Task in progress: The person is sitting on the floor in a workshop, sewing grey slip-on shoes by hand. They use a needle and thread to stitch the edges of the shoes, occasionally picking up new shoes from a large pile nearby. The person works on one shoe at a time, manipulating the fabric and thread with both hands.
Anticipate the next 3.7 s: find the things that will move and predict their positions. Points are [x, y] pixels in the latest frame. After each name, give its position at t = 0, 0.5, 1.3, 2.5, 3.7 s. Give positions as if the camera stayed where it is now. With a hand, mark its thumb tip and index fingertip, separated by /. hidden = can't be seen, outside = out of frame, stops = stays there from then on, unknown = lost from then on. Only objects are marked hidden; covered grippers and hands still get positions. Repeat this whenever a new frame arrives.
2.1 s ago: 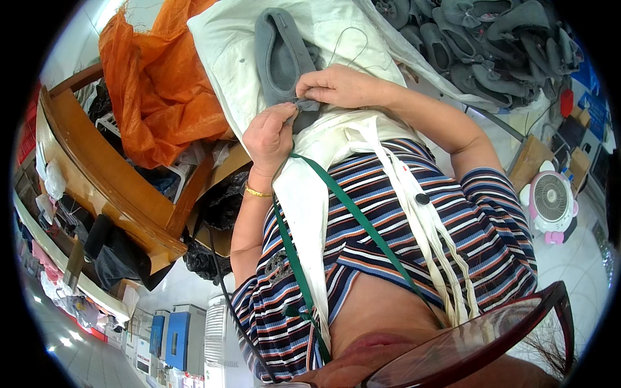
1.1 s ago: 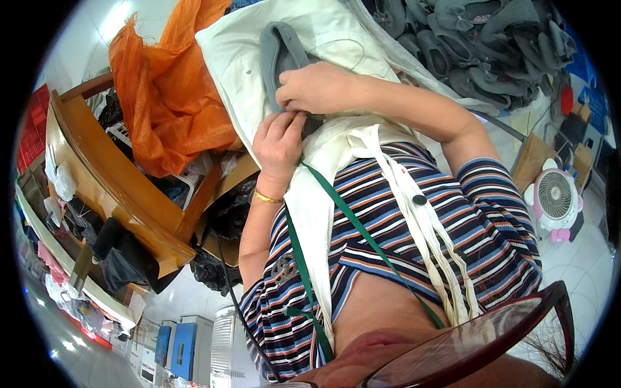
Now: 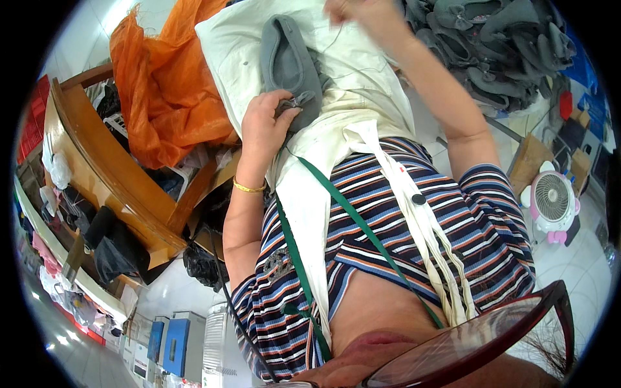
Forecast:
sewing needle with grey thread: [339, 27] [301, 100] [294, 99] [287, 44] hidden
right hand: outside/[331, 1] [311, 103]/[307, 98] [311, 107]/[311, 99] [284, 29]/[285, 46] [306, 97]/[309, 91]

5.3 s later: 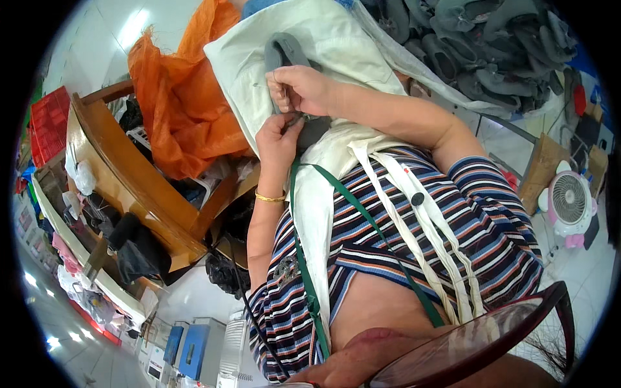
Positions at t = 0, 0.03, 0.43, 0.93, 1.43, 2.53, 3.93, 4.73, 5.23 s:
grey slip-on shoe with bow: [296, 85] [296, 86] [294, 84] [298, 95] [284, 78] [268, 120] [277, 112] [270, 122] [267, 123]
sewing needle with grey thread: [270, 77] [269, 76] [275, 70] [284, 61] [298, 67] hidden hidden [243, 100] [244, 104]
left hand: [301, 122]/[295, 118] [301, 122]/[295, 118] [299, 123]/[291, 119] [305, 137]/[294, 143] [276, 128]/[265, 128] [220, 85]/[229, 87] [214, 96]/[218, 87] [245, 114]/[231, 115] [244, 115]/[232, 116]
right hand: [270, 78]/[281, 91] [270, 77]/[282, 88] [256, 101]/[272, 114] [288, 53]/[292, 73] [310, 66]/[310, 71] [366, 41]/[366, 42] [314, 65]/[318, 62] [251, 104]/[244, 95] [255, 106]/[244, 99]

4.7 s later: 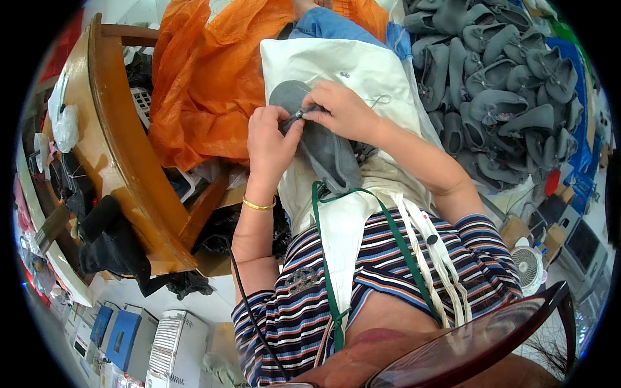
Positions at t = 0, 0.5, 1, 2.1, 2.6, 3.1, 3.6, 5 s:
grey slip-on shoe with bow: [321, 142] [319, 142] [320, 141] [313, 127] [313, 127] [312, 129] [309, 132] [310, 144]
sewing needle with grey thread: [305, 110] [304, 114] hidden [322, 71] [315, 108] [321, 124] hidden [297, 112]
left hand: [297, 122]/[284, 118] [298, 124]/[287, 120] [299, 122]/[293, 116] [286, 98]/[282, 104] [283, 95]/[277, 101] [280, 93]/[273, 102] [277, 94]/[270, 103] [279, 104]/[278, 107]
right hand: [311, 117]/[309, 105] [312, 120]/[308, 110] [312, 116]/[311, 108] [328, 58]/[325, 68] [336, 73]/[339, 93] [348, 93]/[350, 114] [330, 99]/[330, 116] [304, 117]/[304, 118]

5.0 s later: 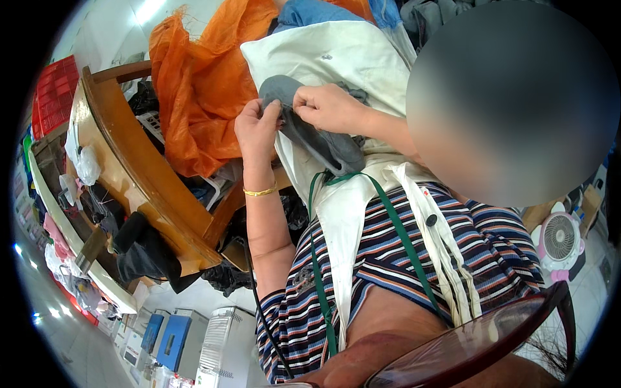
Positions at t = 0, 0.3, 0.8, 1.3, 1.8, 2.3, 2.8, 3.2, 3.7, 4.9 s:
sewing needle with grey thread: [292, 106] [292, 105] [289, 104] [286, 100] [287, 99] [288, 99] [289, 99] [281, 98] [293, 102] hidden
right hand: [299, 109]/[302, 110] [303, 108]/[303, 107] [301, 107]/[299, 104] [303, 105]/[301, 102] [296, 107]/[298, 102] [298, 103]/[295, 101] [294, 98]/[295, 93] [288, 100]/[290, 97] [303, 107]/[308, 101] [285, 98]/[284, 93]

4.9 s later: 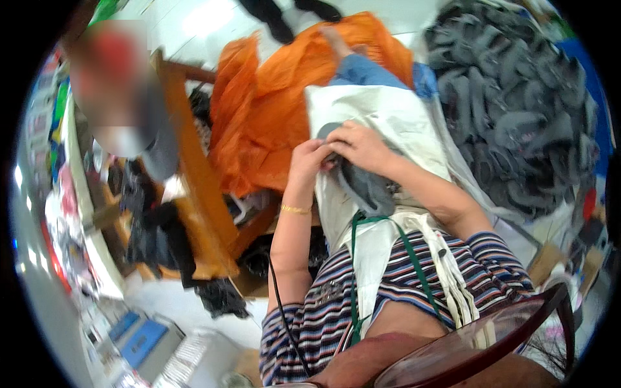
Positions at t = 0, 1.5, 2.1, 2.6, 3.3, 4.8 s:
grey slip-on shoe with bow: [356, 176] [349, 169] [332, 202] [369, 210] [376, 218] [380, 220]
left hand: [330, 144]/[332, 149] [328, 150]/[326, 135] [318, 159]/[312, 153] [362, 175]/[371, 164] [380, 188]/[389, 181] [388, 196]/[383, 200]
right hand: [335, 144]/[334, 140] [346, 117]/[345, 114] [317, 136]/[318, 153] [390, 194]/[391, 206] [404, 213]/[405, 225] [409, 199]/[409, 196]

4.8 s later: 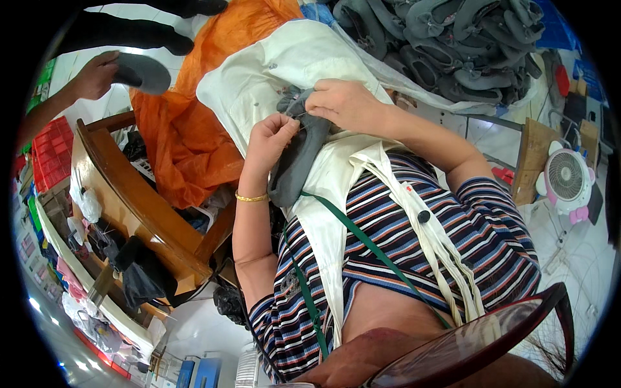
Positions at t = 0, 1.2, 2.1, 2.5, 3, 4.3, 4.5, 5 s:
grey slip-on shoe with bow: [300, 150] [308, 144] [309, 140] [312, 145] [312, 149] [315, 138] stops
sewing needle with grey thread: [302, 113] [450, 54] [338, 85] hidden hidden [452, 24] [462, 19] hidden
left hand: [297, 123]/[296, 130] [294, 116]/[297, 120] [297, 99]/[298, 108] [321, 106]/[320, 116] [309, 117]/[306, 119] [308, 109]/[305, 108] [310, 105]/[303, 105] [308, 101]/[304, 100]
right hand: [316, 113]/[316, 110] [451, 49]/[450, 51] [347, 94]/[347, 88] [331, 130]/[331, 122] [320, 102]/[319, 101] [457, 26]/[458, 29] [473, 21]/[475, 29] [527, 5]/[524, 5]

